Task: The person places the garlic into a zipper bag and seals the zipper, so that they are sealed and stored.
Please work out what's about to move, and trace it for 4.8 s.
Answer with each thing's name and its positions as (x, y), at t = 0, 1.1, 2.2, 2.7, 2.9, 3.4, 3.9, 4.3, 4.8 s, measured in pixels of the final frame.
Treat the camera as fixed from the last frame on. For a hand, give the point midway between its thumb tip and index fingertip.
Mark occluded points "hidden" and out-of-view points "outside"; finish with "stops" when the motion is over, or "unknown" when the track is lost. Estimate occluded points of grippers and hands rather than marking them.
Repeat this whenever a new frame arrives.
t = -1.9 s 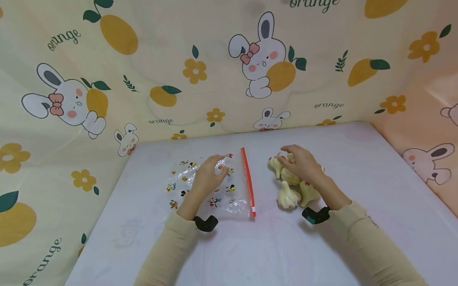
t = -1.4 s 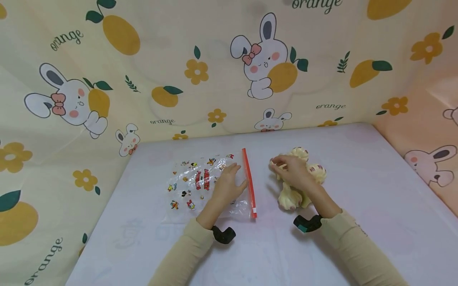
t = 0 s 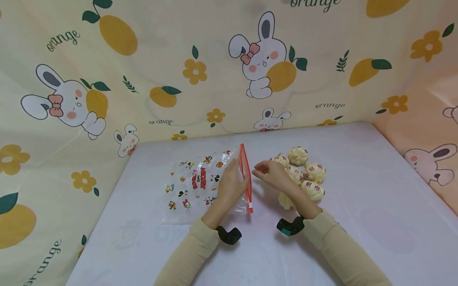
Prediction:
left hand: (247, 167) (240, 164) (244, 167) (251, 172) (250, 173) (245, 165) (240, 165) (236, 163) (230, 161)
right hand: (258, 171) (251, 177) (253, 177) (251, 174) stops

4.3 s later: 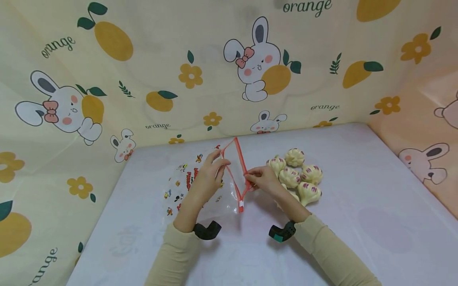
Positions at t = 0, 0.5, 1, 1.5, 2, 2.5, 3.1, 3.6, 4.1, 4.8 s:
garlic bulb: (292, 196) (292, 196) (292, 196) (292, 196) (292, 196) (292, 196) (292, 196) (292, 196) (292, 196) (276, 198)
left hand: (233, 165) (227, 164) (221, 170) (217, 166) (214, 165) (214, 162) (216, 161) (214, 163) stops
right hand: (249, 176) (249, 176) (250, 178) (252, 177) (253, 177) (254, 173) (270, 170) (281, 177) (286, 183) (286, 189)

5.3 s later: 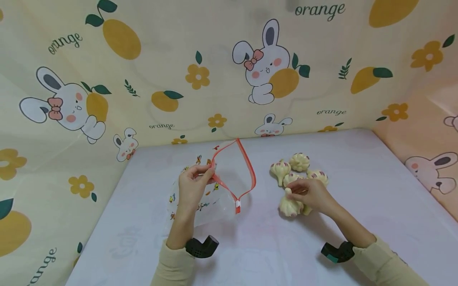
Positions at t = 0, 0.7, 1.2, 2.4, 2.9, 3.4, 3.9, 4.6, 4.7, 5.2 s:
garlic bulb: (290, 205) (285, 198) (281, 190) (269, 177) (262, 175) (254, 174) (249, 176) (244, 180) (245, 180) hidden
right hand: (291, 193) (289, 185) (287, 178) (278, 163) (271, 160) (264, 160) (258, 162) (253, 166) (253, 167) (264, 170)

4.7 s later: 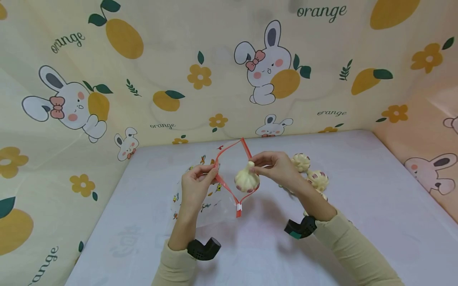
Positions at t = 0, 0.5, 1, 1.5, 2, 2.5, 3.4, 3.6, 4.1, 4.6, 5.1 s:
right hand: (254, 167) (266, 170) (280, 170) (296, 169) (312, 177) (319, 188) (321, 195) (320, 196) (320, 197) (320, 201) (322, 201)

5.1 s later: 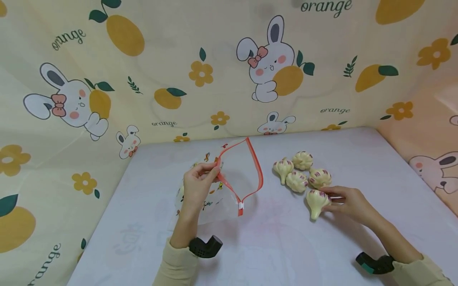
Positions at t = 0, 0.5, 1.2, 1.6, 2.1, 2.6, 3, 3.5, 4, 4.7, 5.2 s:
garlic bulb: (317, 201) (315, 200) (307, 188) (301, 182) (296, 176) (290, 173) (284, 170) (276, 168) (267, 169) (257, 171) (255, 172)
right hand: (324, 200) (324, 199) (316, 188) (311, 181) (305, 176) (300, 172) (294, 170) (285, 167) (276, 168) (266, 171) (263, 172)

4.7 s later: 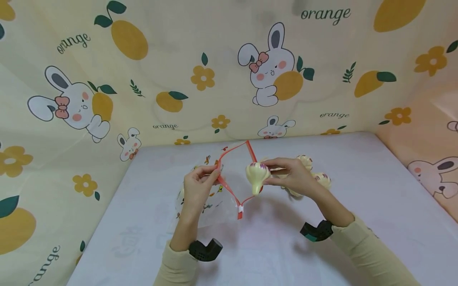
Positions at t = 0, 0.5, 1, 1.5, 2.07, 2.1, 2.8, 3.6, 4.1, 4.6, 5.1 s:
right hand: (267, 174) (264, 175) (271, 176) (294, 174) (314, 170) (315, 170) (326, 168) (326, 175) stops

